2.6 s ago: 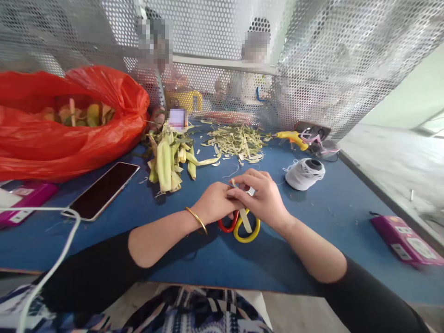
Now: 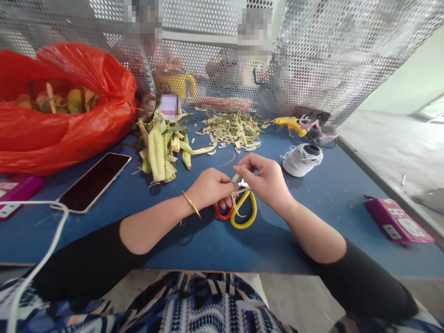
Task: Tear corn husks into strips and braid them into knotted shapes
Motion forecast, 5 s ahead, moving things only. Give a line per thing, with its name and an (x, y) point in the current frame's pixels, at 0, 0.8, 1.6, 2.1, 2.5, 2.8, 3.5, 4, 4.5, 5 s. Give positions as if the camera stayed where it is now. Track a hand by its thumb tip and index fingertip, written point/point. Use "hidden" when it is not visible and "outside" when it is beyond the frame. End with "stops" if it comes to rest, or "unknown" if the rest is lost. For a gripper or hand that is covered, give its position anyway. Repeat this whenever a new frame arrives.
knotted corn husk strips: (236, 187) (227, 169) (228, 161) (236, 169) (232, 169) (229, 165) (229, 171) (233, 174) (230, 164) (229, 164)
left hand: (240, 187)/(236, 201) (230, 166)/(234, 170) (237, 169)/(235, 167) (237, 171)/(240, 171) (234, 168)/(234, 166) (229, 165)/(230, 163) (242, 174)/(237, 174) (246, 180)/(238, 182) (234, 168)/(232, 168) (235, 167)/(233, 165)
right hand: (236, 168)/(238, 175) (233, 170)/(231, 178) (223, 184)/(225, 189) (238, 168)/(242, 173) (234, 167)/(239, 174) (234, 165)/(238, 167) (236, 168)/(231, 172) (238, 168)/(236, 173) (239, 167)/(232, 171) (234, 166)/(238, 157)

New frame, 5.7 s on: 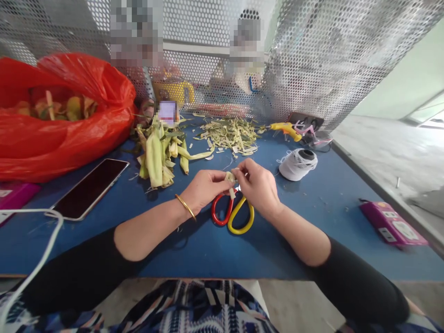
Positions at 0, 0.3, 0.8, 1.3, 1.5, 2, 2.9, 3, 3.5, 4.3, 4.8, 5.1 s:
knotted corn husk strips: (230, 179) (226, 173) (228, 174) (227, 177) (227, 177) (228, 181) (227, 181) (228, 180) (229, 185) (234, 190) (236, 196) (237, 197)
left hand: (244, 186)/(237, 187) (233, 176)/(228, 177) (240, 178)/(228, 174) (235, 178)/(223, 174) (238, 179)/(223, 175) (232, 183)/(223, 179) (229, 184)/(223, 176) (230, 184)/(224, 176) (233, 187)/(231, 177) (236, 198)/(234, 204) (250, 196)/(231, 205) (251, 202)/(233, 207)
right hand: (236, 171)/(238, 176) (230, 171)/(234, 172) (230, 167)/(231, 177) (228, 175)/(234, 181) (230, 177)/(234, 182) (230, 178)/(232, 183) (230, 178)/(233, 174) (230, 179)/(233, 174) (228, 180)/(234, 170) (230, 174)/(236, 180) (226, 177)/(233, 183) (226, 173)/(232, 180)

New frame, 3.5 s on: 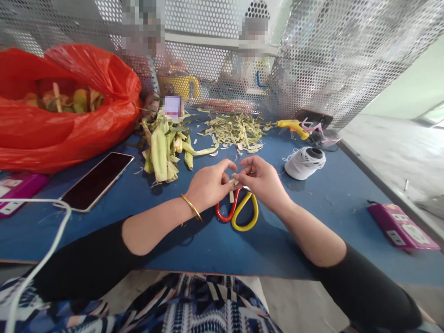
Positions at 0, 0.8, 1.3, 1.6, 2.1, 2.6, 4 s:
knotted corn husk strips: (234, 182) (240, 187) (241, 193) (242, 194) (233, 178) (229, 169) (228, 172)
left hand: (239, 184)/(236, 174) (241, 195)/(239, 201) (256, 194)/(237, 202) (258, 200)/(238, 204) (242, 180)/(237, 186) (239, 177)/(229, 182) (238, 170)/(233, 172)
right hand: (234, 177)/(240, 167) (236, 171)/(242, 177) (232, 173)/(239, 180) (232, 170)/(238, 177) (238, 169)/(241, 177) (225, 187)/(225, 189) (239, 169)/(242, 178)

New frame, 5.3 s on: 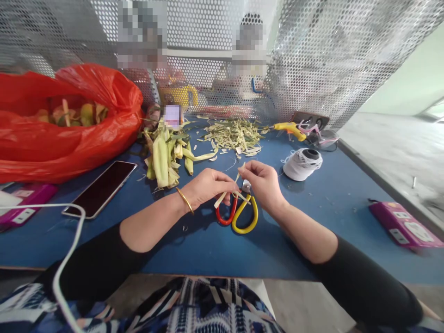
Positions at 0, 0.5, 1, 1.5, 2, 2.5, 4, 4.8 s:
knotted corn husk strips: (232, 190) (232, 182) (234, 193) (232, 177) (230, 181) (230, 167) (226, 172) (226, 173)
left hand: (239, 186)/(237, 192) (240, 179)/(235, 177) (247, 187)/(236, 194) (238, 170)/(233, 181) (242, 178)/(236, 184) (240, 175)/(232, 167) (230, 172)/(229, 173) (228, 170)/(228, 169)
right hand: (239, 168)/(245, 177) (249, 153)/(246, 166) (232, 173)/(237, 178) (242, 156)/(240, 166) (240, 167)/(241, 173) (227, 180)/(236, 193) (231, 182)/(240, 194) (225, 182)/(237, 195)

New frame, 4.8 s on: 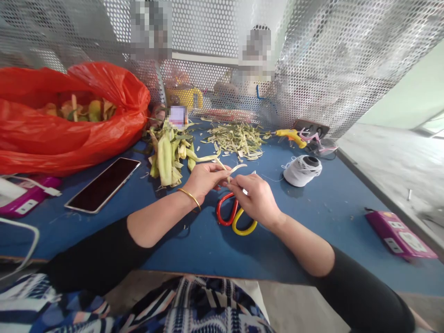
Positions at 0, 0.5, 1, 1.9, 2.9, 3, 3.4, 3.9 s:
knotted corn husk strips: (229, 175) (232, 181) (234, 184) (231, 174) (223, 168) (222, 166) (217, 161) (226, 170)
left hand: (231, 173)/(231, 172) (241, 177)/(234, 184) (242, 186)/(236, 188) (233, 165)/(234, 177) (227, 165)/(226, 167) (223, 162)/(225, 166) (218, 161)/(219, 160) (233, 169)/(228, 168)
right hand: (228, 184)/(239, 197) (237, 171)/(241, 176) (240, 171)/(241, 178) (243, 162)/(241, 170) (239, 172)/(242, 186) (240, 170)/(244, 185) (218, 207)/(223, 205) (237, 177)/(241, 181)

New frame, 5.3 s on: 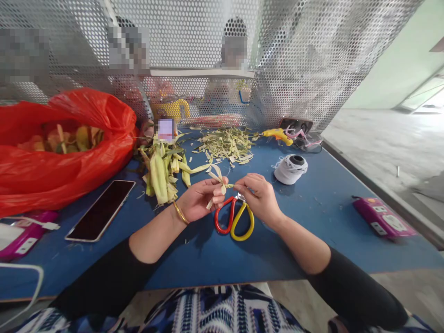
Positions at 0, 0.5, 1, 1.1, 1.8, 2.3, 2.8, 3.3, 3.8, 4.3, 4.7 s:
knotted corn husk strips: (222, 182) (228, 180) (229, 184) (228, 182) (216, 179) (214, 171) (222, 177) (222, 189) (222, 189) hidden hidden
long pale green corn husk: (198, 168) (198, 168) (198, 168) (198, 168) (198, 168) (198, 168) (198, 168) (199, 169) (175, 131) (187, 156) (203, 164)
left hand: (227, 188)/(227, 182) (223, 187)/(236, 179) (235, 190)/(237, 185) (233, 189)/(236, 184) (219, 177)/(221, 177) (217, 180)/(218, 165) (225, 196)/(231, 177) (192, 168)/(198, 165) (175, 141)/(174, 143) (186, 146)/(184, 152) (213, 169)/(205, 171)
right hand: (234, 184)/(234, 194) (233, 187)/(231, 191) (235, 191)/(230, 193) (238, 191)/(230, 189) (230, 188)/(232, 198) (230, 193)/(228, 189) (232, 191)/(229, 189) (236, 186)/(235, 192) (241, 178)/(237, 182) (197, 182)/(202, 177) (207, 177)/(210, 183)

